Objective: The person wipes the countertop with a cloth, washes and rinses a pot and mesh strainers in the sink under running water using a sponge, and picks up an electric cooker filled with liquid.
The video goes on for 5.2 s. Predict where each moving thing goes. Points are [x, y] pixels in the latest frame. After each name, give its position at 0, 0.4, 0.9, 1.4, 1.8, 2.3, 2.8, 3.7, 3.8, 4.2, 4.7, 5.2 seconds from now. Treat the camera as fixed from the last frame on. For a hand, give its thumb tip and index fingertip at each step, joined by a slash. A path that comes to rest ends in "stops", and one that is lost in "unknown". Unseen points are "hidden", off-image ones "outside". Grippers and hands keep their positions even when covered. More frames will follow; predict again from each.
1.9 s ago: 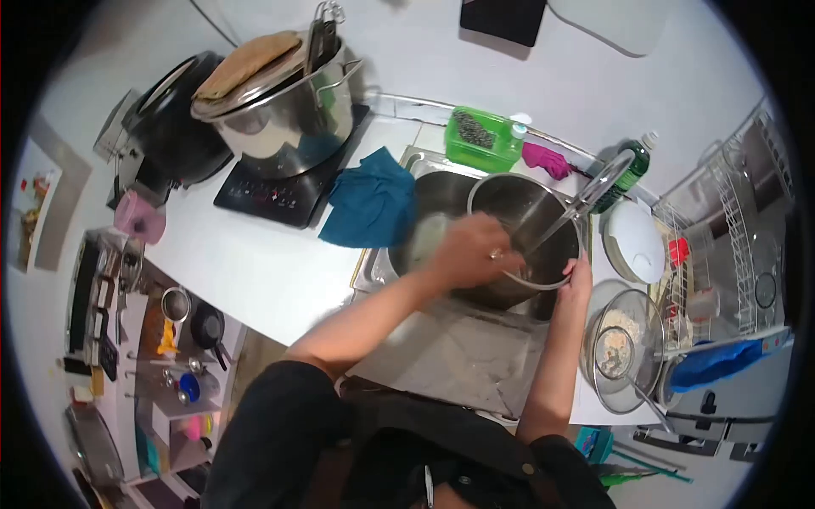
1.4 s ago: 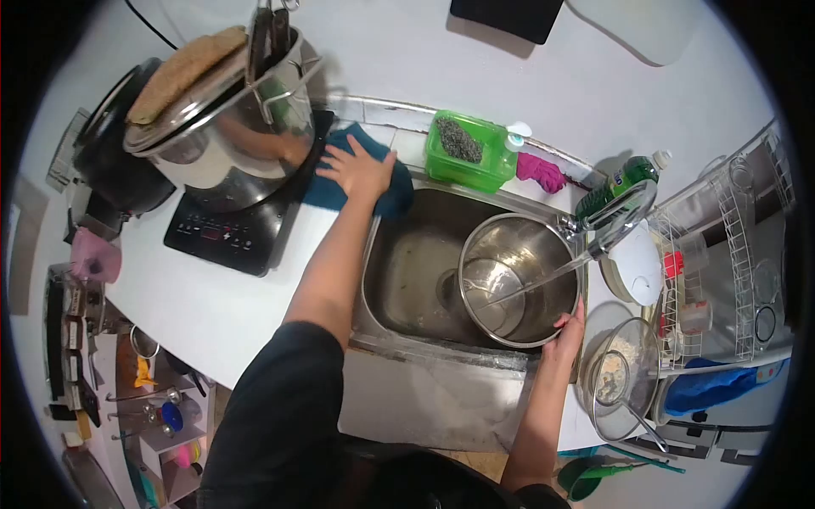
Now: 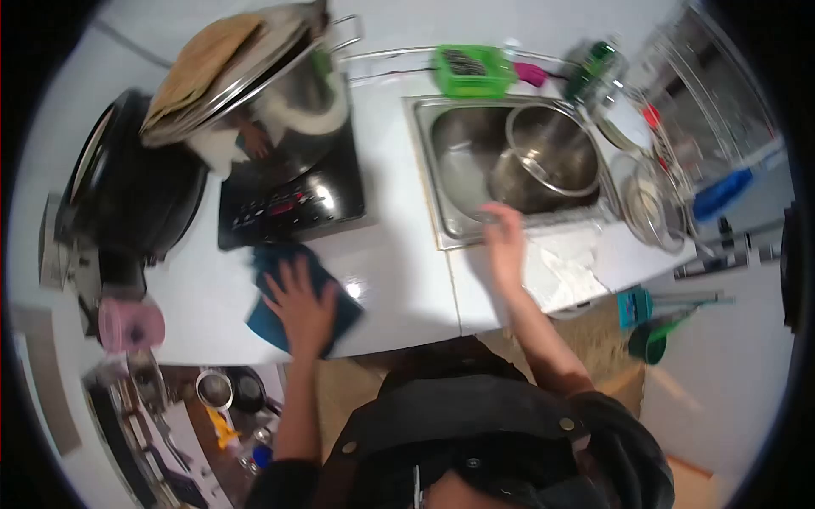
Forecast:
tall stainless steel pot: [545, 158] [545, 158] [545, 158] [545, 158] [545, 158] [545, 158] [550, 151] [553, 138] [550, 143] [526, 181] [70, 226] [68, 112]
teal cloth: [301, 303] [480, 255] [608, 224] [521, 265] [406, 166] [391, 94] [402, 98] stops
left hand: [332, 285]/[303, 256] [511, 254]/[517, 231] [618, 240]/[627, 219] [534, 284]/[535, 253] [447, 163]/[417, 128] [416, 82]/[391, 69] [577, 188]/[562, 179] [609, 145]/[586, 113] [621, 150]/[588, 117] [632, 155]/[529, 126] unknown
right hand: [488, 232]/[486, 211] [570, 263]/[569, 245] [682, 266]/[688, 257] [674, 205]/[682, 195] [646, 194]/[648, 181] [622, 188]/[623, 172] [632, 110]/[627, 102] [565, 126]/[562, 124] [562, 134]/[557, 130] [567, 158]/[559, 147] [630, 335]/[634, 320] [532, 438]/[538, 430]

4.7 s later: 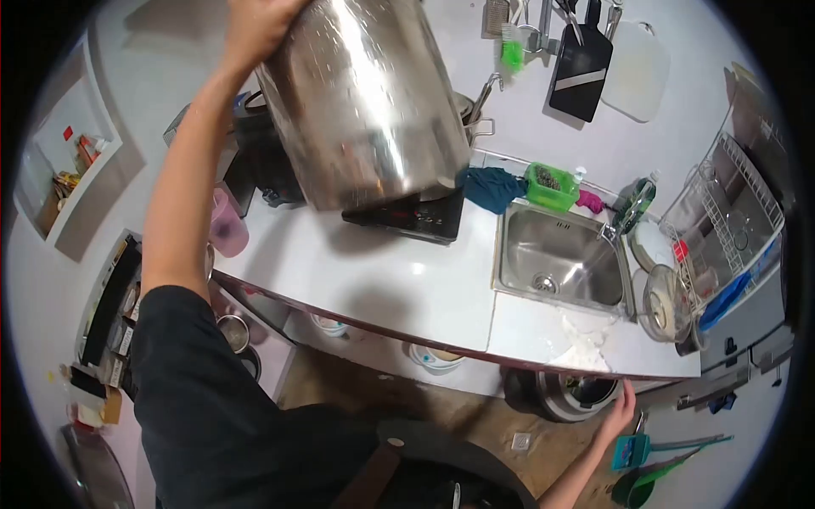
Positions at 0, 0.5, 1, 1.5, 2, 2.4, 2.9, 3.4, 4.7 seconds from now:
tall stainless steel pot: [363, 102] [316, 53] [330, 58] [313, 46] [293, 39] [292, 54] [539, 160] [588, 210] [582, 267]
teal cloth: [492, 188] [492, 188] [492, 188] [492, 188] [492, 188] [492, 188] [492, 188] hidden [435, 297]
left hand: outside/[293, 15] [240, 9]/[241, 30] [244, 35]/[252, 46] [230, 46]/[240, 51] [221, 57]/[225, 62] [250, 34]/[250, 49] [587, 136]/[541, 95] [619, 214]/[617, 192] [454, 314]/[446, 296]
right hand: [622, 393]/[627, 382] [506, 491]/[514, 486] [492, 428]/[499, 419] [502, 378]/[510, 368] [523, 349]/[530, 339] [598, 275]/[598, 269] [601, 233]/[603, 234] [631, 254]/[615, 252] [613, 276]/[621, 272]

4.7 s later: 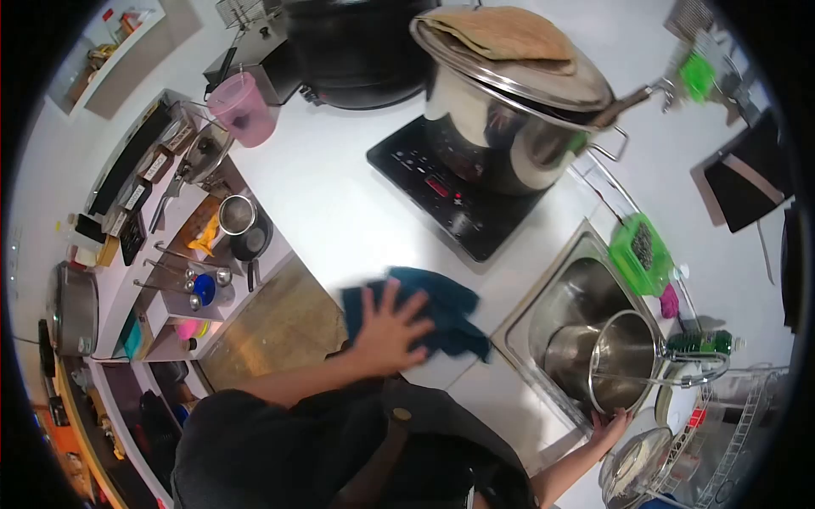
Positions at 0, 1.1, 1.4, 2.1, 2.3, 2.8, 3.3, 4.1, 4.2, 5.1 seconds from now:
teal cloth: [418, 314] [371, 137] [443, 97] [349, 182] [457, 319] [463, 404] [510, 292] [573, 216] [558, 235] [590, 399]
left hand: [421, 351]/[429, 323] [376, 157]/[395, 135] [441, 116]/[452, 104] [372, 205]/[369, 174] [474, 367]/[483, 330] [421, 409]/[451, 404] [539, 316]/[543, 274] [592, 227]/[602, 214] [576, 256]/[593, 244] [561, 387]/[563, 373]
right hand: [620, 409]/[632, 406] [500, 412]/[524, 407] [447, 454]/[468, 450] outside/[427, 508] outside outside outside [572, 475]/[583, 463] [572, 462]/[581, 449] [614, 405]/[616, 397]

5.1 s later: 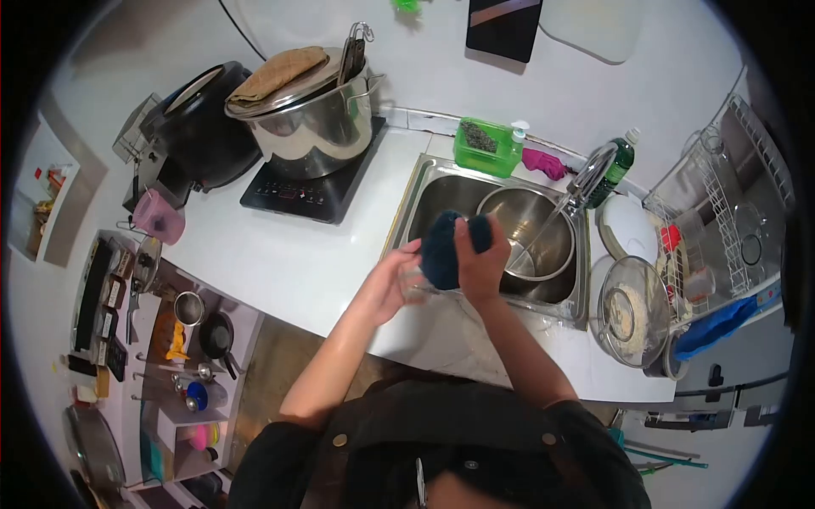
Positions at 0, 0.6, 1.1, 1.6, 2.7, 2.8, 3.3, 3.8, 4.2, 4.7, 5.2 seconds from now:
teal cloth: [452, 248] [436, 280] [464, 221] [440, 209] [440, 214] [440, 212] [429, 200] [476, 334] [560, 330] [345, 327] [303, 292]
left hand: [408, 251]/[422, 249] [438, 313]/[461, 298] [440, 222]/[474, 211] [459, 209]/[454, 211] [450, 221]/[442, 217] [452, 224]/[437, 206] [408, 201]/[412, 184] [500, 339]/[492, 300] [566, 362]/[578, 337] [355, 334]/[359, 308] [172, 363]/[173, 355]
right hand: [454, 227]/[460, 224] [421, 252]/[421, 232] [494, 205]/[469, 199] [422, 197]/[433, 193] [434, 196]/[439, 199] [427, 192]/[436, 192] [442, 174]/[456, 174] [581, 364]/[586, 351] [575, 408]/[573, 398] [422, 355]/[417, 345] [292, 291]/[311, 266]

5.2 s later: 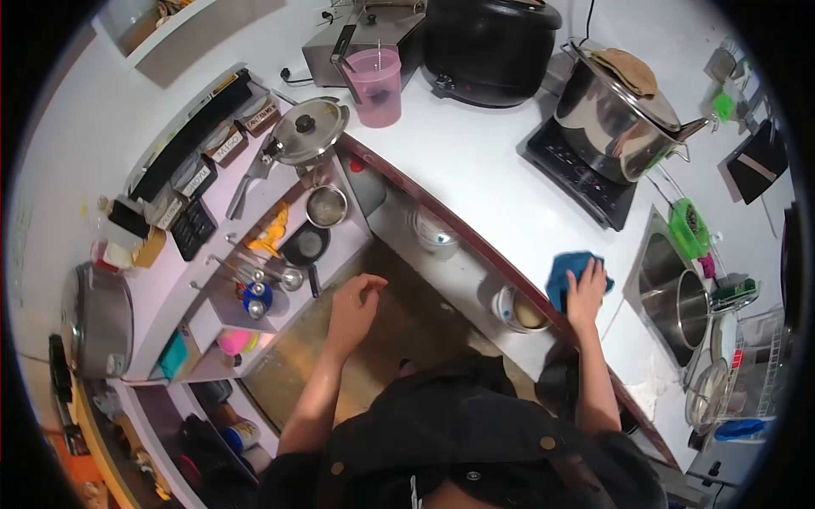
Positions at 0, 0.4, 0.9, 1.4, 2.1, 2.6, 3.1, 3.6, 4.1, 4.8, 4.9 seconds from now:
teal cloth: [577, 280] [446, 133] [439, 123] [593, 297] [589, 292] [492, 215] [376, 113] [392, 118] [307, 107] [438, 157] [438, 157]
pink plastic pitcher: [374, 87] [374, 87] [374, 87] [395, 84] [429, 87] [499, 105] [495, 113] stops
steel pressure cooker lid with black knob: [307, 130] [307, 130] [307, 130] [307, 130] [307, 130] [307, 130] [311, 130] [243, 119] [206, 150] [441, 216] [516, 279]
left hand: [375, 293]/[384, 283] [311, 196]/[315, 191] [341, 106]/[329, 80] [388, 86]/[380, 66] [418, 88]/[413, 69] [456, 103]/[459, 68] [316, 116]/[310, 108] [243, 93]/[237, 90] [203, 122]/[199, 120] [458, 198]/[456, 179] [547, 273]/[547, 253]
right hand: [570, 274]/[594, 261] [428, 132]/[450, 110] [425, 120]/[437, 101] [587, 269]/[609, 277] [579, 269]/[603, 267] [471, 207]/[486, 177] [360, 116]/[365, 96] [376, 124]/[384, 101] [300, 118]/[297, 114] [541, 327]/[561, 314] [539, 429]/[559, 426]

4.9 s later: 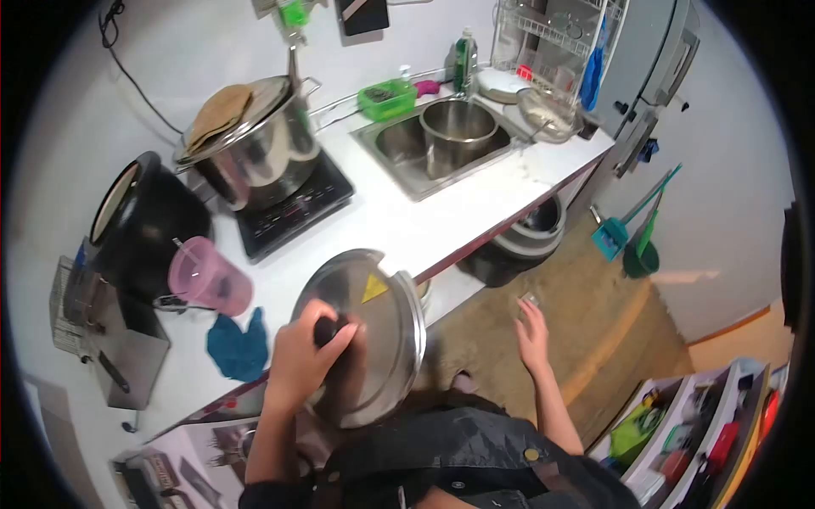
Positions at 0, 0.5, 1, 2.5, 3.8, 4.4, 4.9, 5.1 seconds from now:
tall stainless steel pot: [457, 134] [457, 134] [457, 134] [465, 115] [446, 94] [140, 129] [134, 142] [133, 142]
steel pressure cooker lid with black knob: [354, 337] [422, 213] [410, 218] [403, 226] stops
chrome gooseneck faucet: [467, 64] [467, 64] [467, 64] [467, 60] [492, 22] hidden hidden hidden
left hand: [347, 325]/[330, 317] [435, 194]/[413, 192] [425, 189]/[401, 178] [445, 92]/[449, 111] [432, 22]/[419, 39] unknown
right hand: [518, 323]/[521, 303] [614, 319]/[616, 310] [530, 95]/[522, 90] [449, 97]/[455, 104] [471, 105]/[461, 119] [215, 90]/[194, 125] [154, 73]/[173, 106] [148, 75]/[173, 105]

